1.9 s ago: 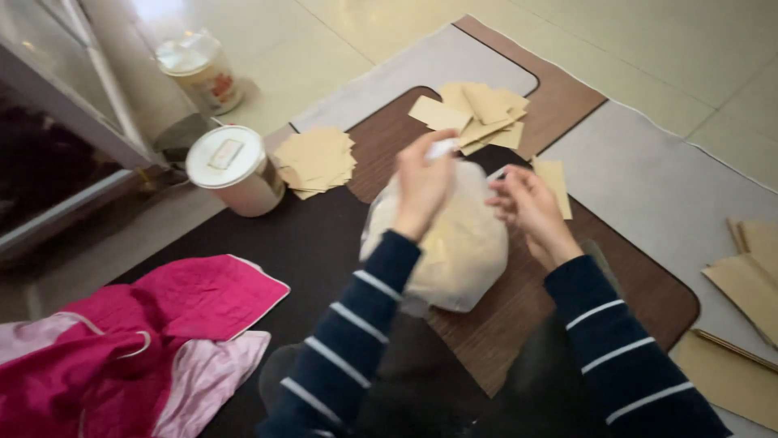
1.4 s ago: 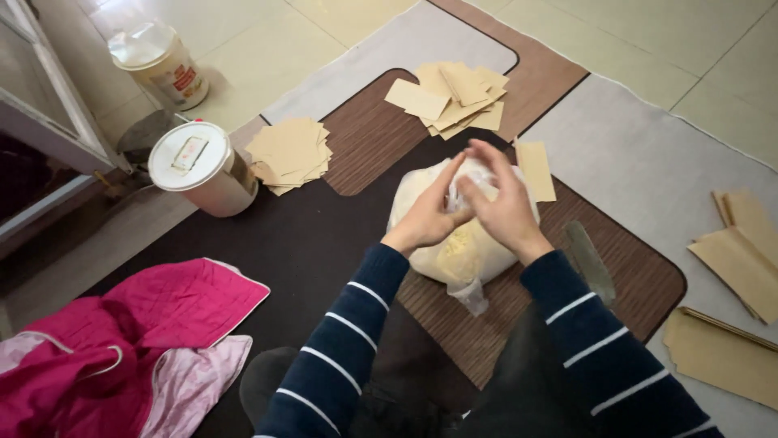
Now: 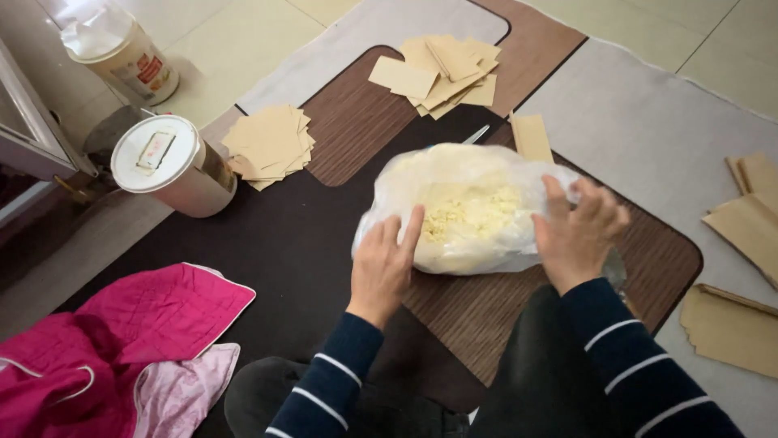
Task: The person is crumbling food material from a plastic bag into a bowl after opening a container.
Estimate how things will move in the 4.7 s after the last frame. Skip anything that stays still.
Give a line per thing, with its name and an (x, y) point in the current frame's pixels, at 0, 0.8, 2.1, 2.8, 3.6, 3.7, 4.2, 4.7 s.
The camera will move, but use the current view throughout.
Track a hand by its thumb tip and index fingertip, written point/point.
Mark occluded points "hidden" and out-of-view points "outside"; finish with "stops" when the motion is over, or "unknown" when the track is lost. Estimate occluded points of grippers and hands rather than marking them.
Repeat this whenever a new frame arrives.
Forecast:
clear plastic bag of shredded food: (462, 212) (481, 212) (481, 212) (481, 212) (481, 212) (481, 212) (503, 256) (476, 215)
round paper tub: (180, 173) (180, 173) (333, 266) (375, 291) (358, 267) (355, 267) (348, 284) (348, 284)
white round lid: (154, 153) (154, 153) (335, 247) (371, 266) (232, 257) (224, 258) (220, 275) (220, 275)
left hand: (413, 236)/(421, 204) (256, 256)/(247, 234) (291, 264)/(289, 278) (402, 303)/(383, 282) (186, 262)/(140, 248) (233, 238)/(197, 216) (510, 213)/(526, 182) (495, 237)/(512, 219)
right hand: (540, 218)/(546, 178) (376, 306)/(359, 288) (377, 247)/(389, 228) (423, 243)/(415, 240) (407, 240)/(405, 241) (402, 232)/(400, 230) (526, 162)/(530, 141) (633, 199)/(645, 171)

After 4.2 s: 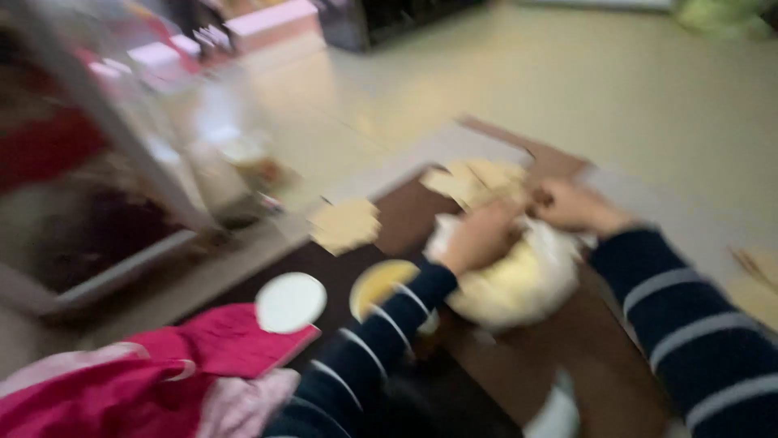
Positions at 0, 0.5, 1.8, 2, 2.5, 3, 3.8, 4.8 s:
clear plastic bag of shredded food: (513, 275) (487, 234) (504, 254) (500, 251) stops
clump of pale shredded food: hidden hidden hidden hidden hidden (531, 220) (394, 241) (402, 264)
left hand: (515, 233)/(525, 210) (506, 260)/(519, 246) (486, 295)/(478, 240) (476, 297)/(472, 242) (486, 276)/(489, 262) (421, 261)/(421, 244) (356, 333)/(337, 310) (390, 281)/(389, 255)
right hand: (532, 210)/(536, 197) (620, 239)/(631, 222) (541, 266)/(557, 239) (534, 254)/(538, 222) (520, 264)/(521, 258) (531, 224)/(537, 217) (398, 241)/(397, 239) (405, 259)/(399, 260)

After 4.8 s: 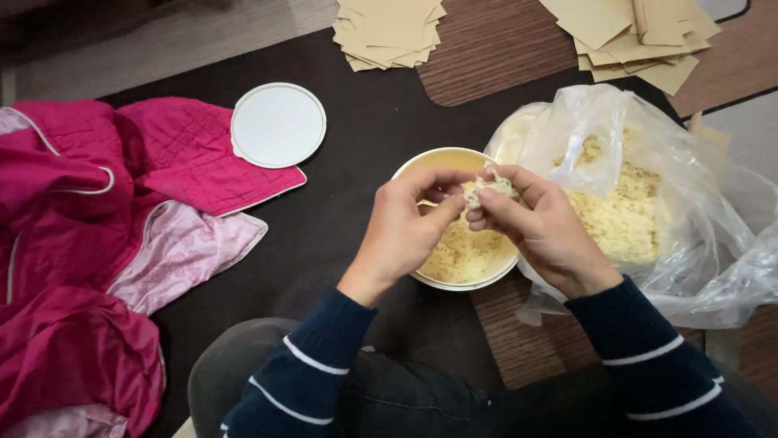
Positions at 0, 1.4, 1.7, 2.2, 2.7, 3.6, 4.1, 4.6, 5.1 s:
clump of pale shredded food: (486, 191) (516, 180) (491, 197) (490, 199) (498, 194) (504, 186) (492, 201) stops
left hand: (458, 212)/(471, 170) (456, 192)/(457, 196) (451, 189)/(456, 195) (465, 201)/(461, 207) (467, 202)/(466, 189) (451, 191)/(452, 192) (466, 206)/(465, 210) (460, 201)/(457, 204) (461, 203)/(454, 210)
right hand: (494, 186)/(480, 179) (512, 181)/(504, 170) (501, 184)/(490, 180) (476, 206)/(475, 202) (478, 203)/(478, 198) (501, 184)/(492, 196) (478, 202)/(472, 201) (489, 190)/(482, 194) (479, 199)/(472, 202)

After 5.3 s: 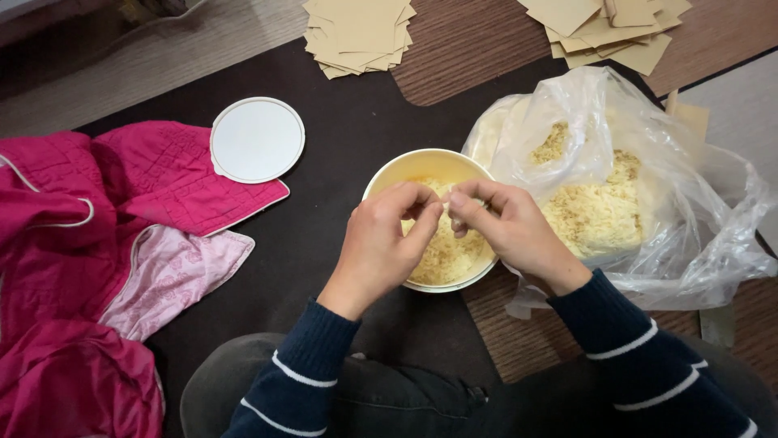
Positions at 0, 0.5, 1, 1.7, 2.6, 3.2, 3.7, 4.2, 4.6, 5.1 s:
clump of pale shredded food: (452, 198) (463, 192) (470, 200) (452, 208) (454, 217) (464, 211) stops
left hand: (434, 211)/(431, 216) (427, 209)/(421, 220) (437, 213)/(428, 219) (428, 207)/(424, 189) (439, 215)/(439, 209) (434, 210)/(433, 214) (434, 210)/(434, 209) (417, 196)/(414, 202) (439, 209)/(434, 207) (416, 194)/(416, 196)
right hand: (453, 198)/(445, 199) (463, 189)/(458, 194) (451, 198)/(449, 201) (456, 202)/(443, 188) (452, 208)/(446, 175) (447, 207)/(444, 199) (451, 199)/(452, 196) (452, 201)/(451, 204) stops

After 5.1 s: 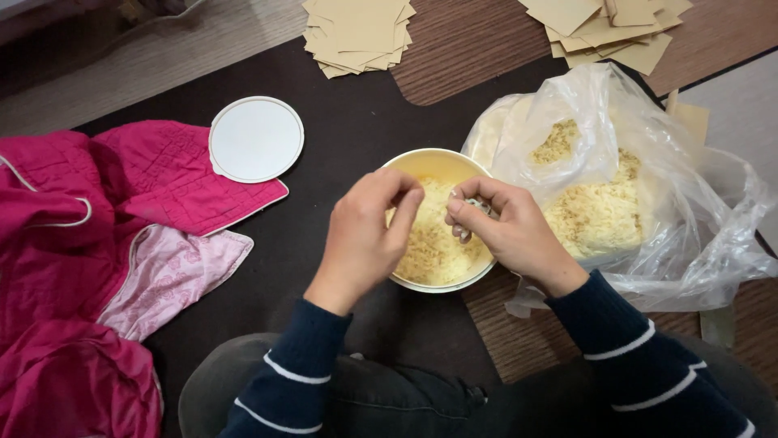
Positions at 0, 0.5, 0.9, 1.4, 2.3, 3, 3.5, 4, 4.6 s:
clump of pale shredded food: (467, 211) (454, 221) (452, 213) (451, 215) (456, 207) (447, 216) (450, 210) stops
left hand: (416, 194)/(416, 197) (436, 208)/(442, 199) (436, 211)/(436, 194) (421, 195)/(423, 195) (422, 198)/(423, 196) (437, 214)/(436, 211) (434, 213)/(437, 195) (419, 195)/(418, 194) (425, 198)/(426, 201)
right hand: (451, 204)/(450, 205) (451, 230)/(433, 209) (455, 224)/(445, 167) (456, 200)/(445, 183) (453, 197)/(447, 196) (452, 216)/(442, 159) (459, 215)/(444, 165) (456, 197)/(446, 181) (454, 198)/(445, 189)

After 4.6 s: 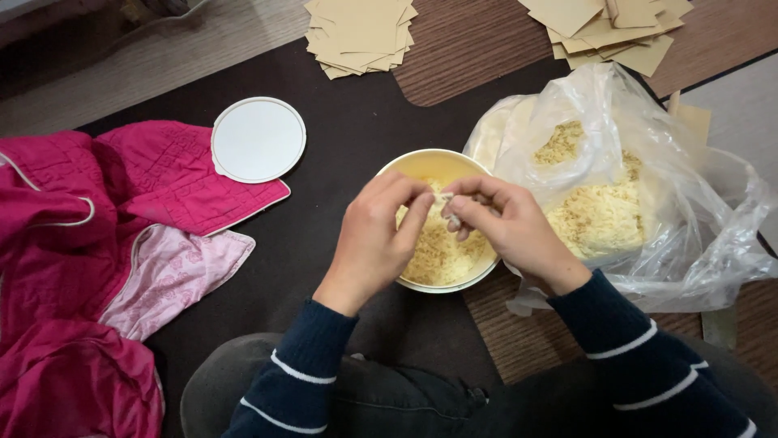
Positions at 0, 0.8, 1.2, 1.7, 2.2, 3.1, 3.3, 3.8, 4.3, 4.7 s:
clump of pale shredded food: (449, 208) (472, 196) (470, 207) (463, 208) (452, 215) (454, 219) (458, 213) (467, 210) (448, 223) (448, 207)
left hand: (428, 199)/(428, 202) (415, 191)/(413, 199) (435, 209)/(429, 215) (431, 208)/(429, 212) (438, 213)/(435, 206) (421, 187)/(417, 194) (408, 179)/(406, 186) (416, 184)/(407, 192) (440, 209)/(439, 208) (418, 204)/(418, 184)
right hand: (456, 199)/(447, 190) (473, 179)/(467, 179) (448, 209)/(448, 199) (457, 197)/(450, 194) (457, 218)/(450, 171) (461, 194)/(451, 188) (467, 191)/(456, 180) (457, 200)/(452, 200) (455, 204)/(454, 174) (461, 214)/(448, 167)

